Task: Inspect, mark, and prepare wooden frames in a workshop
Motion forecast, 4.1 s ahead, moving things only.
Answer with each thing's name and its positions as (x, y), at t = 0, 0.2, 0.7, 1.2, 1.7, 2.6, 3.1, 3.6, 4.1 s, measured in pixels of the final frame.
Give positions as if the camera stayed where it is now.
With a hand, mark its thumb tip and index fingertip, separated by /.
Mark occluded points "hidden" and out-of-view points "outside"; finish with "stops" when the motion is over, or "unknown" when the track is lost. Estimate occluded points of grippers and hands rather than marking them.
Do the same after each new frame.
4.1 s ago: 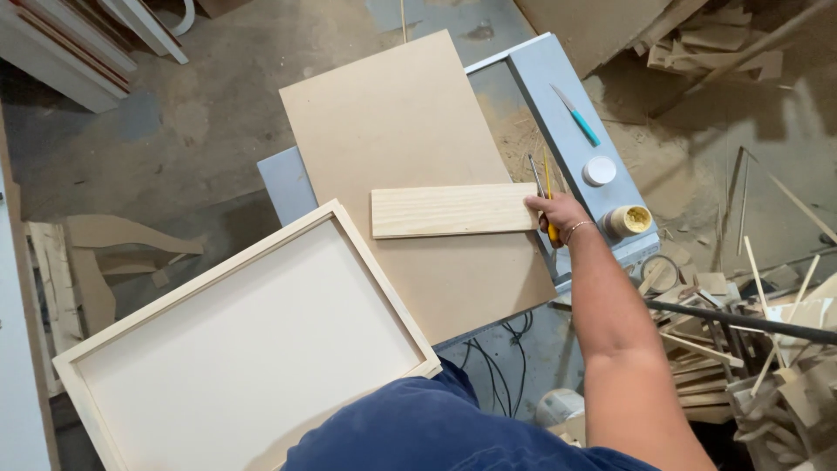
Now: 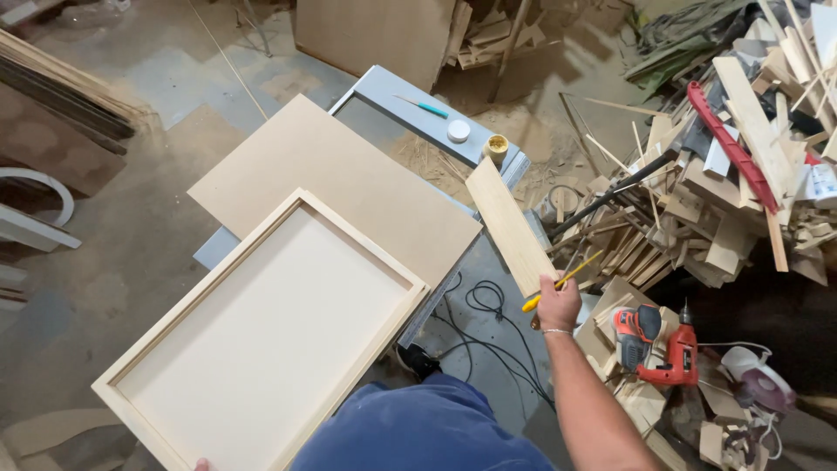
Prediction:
shallow wooden tray with white panel: hidden (269, 323) (290, 226) (279, 208) (290, 199) stops
thin open wooden frame: hidden (269, 321) (289, 223) (278, 206) (289, 197) stops
short pine plank: (511, 229) (528, 247) (545, 242) (468, 219) (384, 306) (366, 281) (360, 267) (362, 260) (362, 260)
pair of screwdrivers with yellow and brown handles: (552, 289) (565, 311) (593, 313) (545, 274) (466, 255) (455, 234) (455, 239) (406, 300) (295, 396)
right hand: (541, 278)/(553, 275) (564, 291)/(574, 294) (589, 290)/(595, 295) (533, 253)/(539, 256) (441, 251)/(440, 247) (441, 218)/(445, 221) (439, 220)/(444, 223) (393, 276)/(394, 292) (247, 380)/(252, 408)

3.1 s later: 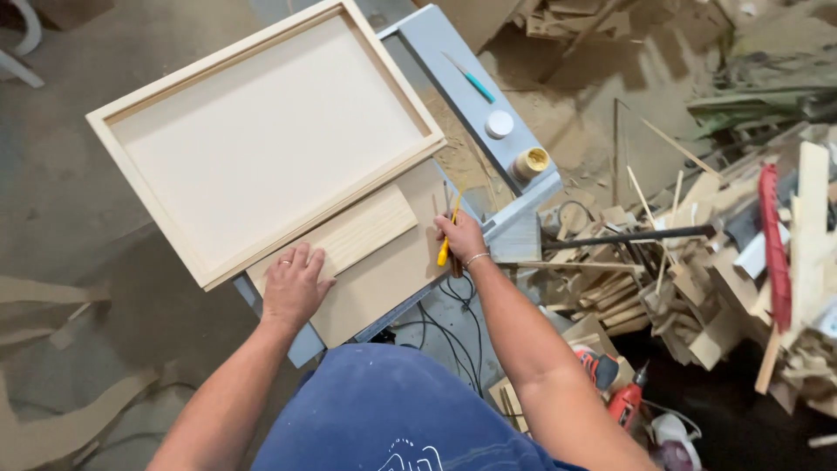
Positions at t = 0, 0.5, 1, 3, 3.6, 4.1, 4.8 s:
shallow wooden tray with white panel: (268, 140) (268, 140) (268, 140) (268, 140) (279, 140) (273, 118) (275, 123)
thin open wooden frame: (268, 137) (268, 137) (268, 137) (268, 137) (278, 137) (272, 115) (272, 117)
pair of screwdrivers with yellow and brown handles: (449, 242) (246, 428) outside hidden hidden hidden hidden
left hand: (333, 282)/(322, 251) (352, 314)/(369, 284) (206, 367)/(220, 344) outside (214, 254)/(197, 261) (203, 236)/(191, 242) (191, 225)/(176, 227)
right hand: (439, 216)/(443, 221) (366, 283)/(361, 299) (159, 370)/(162, 395) (365, 294)/(367, 296) (348, 261)/(341, 234) (352, 230)/(346, 205) (403, 102)/(416, 89)

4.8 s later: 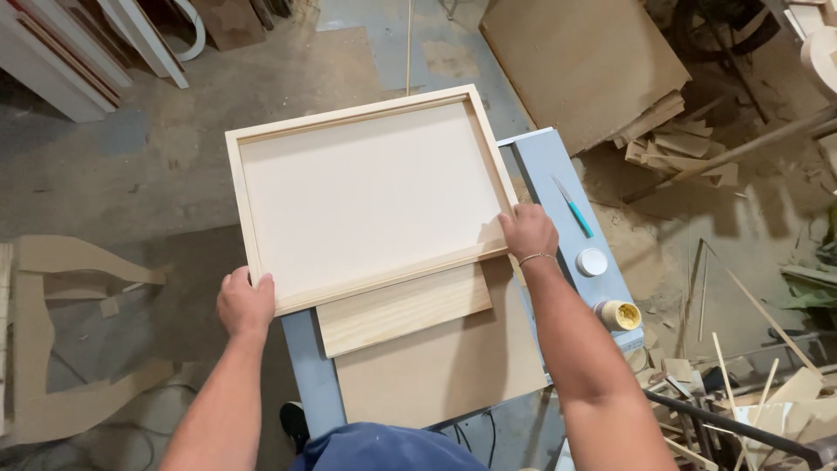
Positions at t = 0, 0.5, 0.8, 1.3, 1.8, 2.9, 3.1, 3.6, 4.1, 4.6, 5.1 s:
shallow wooden tray with white panel: (373, 199) (373, 199) (373, 199) (373, 199) (373, 199) (373, 199) (373, 199) (373, 204) (356, 302) (376, 367) (402, 448)
thin open wooden frame: (373, 195) (373, 185) (369, 157) (365, 197) (384, 300) (368, 212) (368, 206) (372, 202) (357, 301) (380, 359) (415, 408)
left hand: (266, 278)/(251, 274) (247, 272)/(235, 269) (230, 269)/(214, 269) (193, 302)/(178, 298) (90, 442)/(109, 449) (246, 285)/(233, 283) (251, 275)/(239, 272) (235, 266)/(239, 281) (217, 403)/(192, 392) (217, 430)/(222, 430) outside
right hand: (500, 217)/(517, 206) (518, 213)/(527, 208) (567, 187)/(558, 190) (625, 226)/(582, 211) (592, 409)/(599, 384) (516, 251)/(524, 241) (511, 235)/(520, 223) (523, 211)/(519, 224) (544, 337)/(545, 324) (537, 356)/(546, 344) (670, 392)/(676, 376)

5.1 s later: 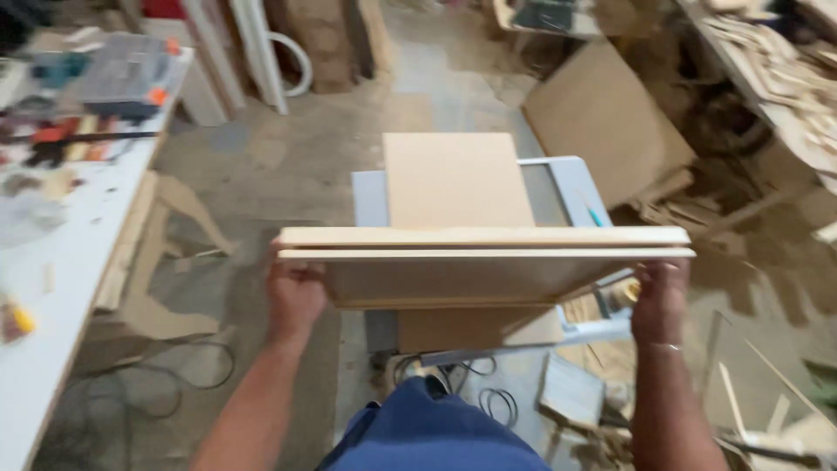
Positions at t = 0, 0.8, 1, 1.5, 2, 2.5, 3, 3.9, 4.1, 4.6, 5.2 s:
shallow wooden tray with white panel: (471, 268) (485, 266) (471, 266) (452, 272) (457, 270) (452, 266) (488, 266) (434, 268) (426, 269) (409, 268) (418, 267)
thin open wooden frame: (471, 279) (487, 272) (473, 272) (452, 279) (458, 278) (452, 273) (488, 273) (434, 275) (425, 277) (408, 276) (416, 274)
left hand: (309, 265)/(302, 242) (293, 263)/(277, 236) (285, 271)/(275, 250) (281, 276)/(271, 273) (298, 272)/(290, 277) (302, 275)/(300, 279) (288, 260)/(273, 242) (290, 260)/(290, 271) (282, 257)/(279, 278) (289, 282)/(283, 272) (323, 307)/(320, 313)
right hand: (656, 263)/(660, 251) (684, 242)/(672, 229) (676, 248)/(671, 235) (645, 261)/(639, 254) (644, 255)/(636, 251) (632, 258)/(625, 257) (640, 262)/(637, 268) (580, 289)/(574, 289) (560, 303)/(557, 297) (550, 302)/(552, 300) (551, 305)/(552, 304)

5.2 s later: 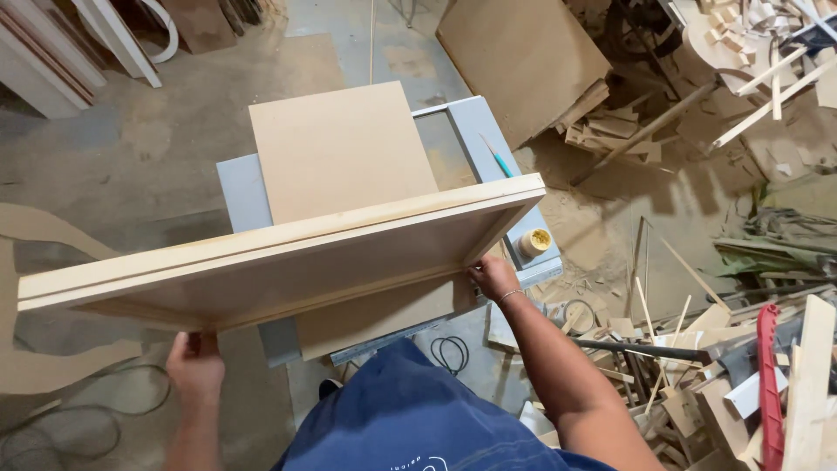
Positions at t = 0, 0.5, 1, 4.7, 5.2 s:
shallow wooden tray with white panel: (314, 266) (315, 281) (304, 291) (334, 294) (331, 295)
thin open wooden frame: (315, 273) (316, 289) (306, 299) (335, 302) (333, 304)

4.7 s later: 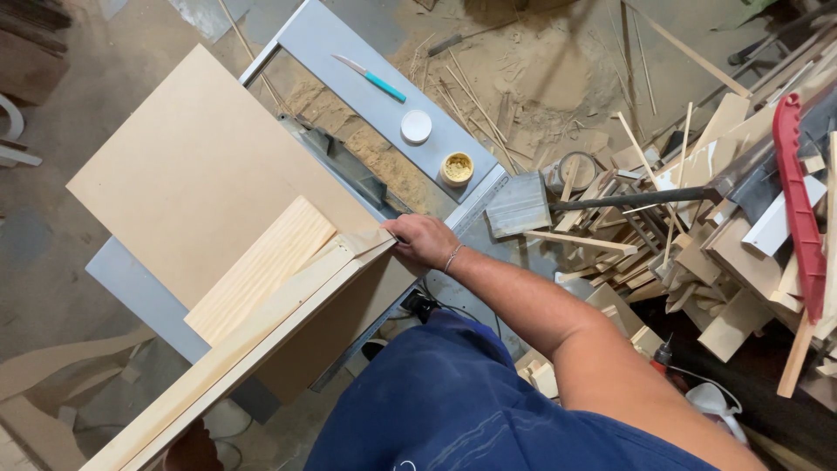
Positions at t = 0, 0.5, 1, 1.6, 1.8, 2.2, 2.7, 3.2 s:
shallow wooden tray with white panel: (249, 360) (247, 362) (218, 370) (277, 300) (268, 298) (223, 335) outside (161, 444)
thin open wooden frame: (255, 368) (254, 370) (226, 377) (284, 307) (276, 304) (234, 341) outside (175, 448)
right hand: (388, 246)/(381, 229) (391, 249)/(383, 230) (390, 249)/(385, 230) (398, 235)/(409, 225) (398, 237)/(406, 227) (381, 243)/(402, 228) outside/(304, 382) (337, 288)/(335, 239)

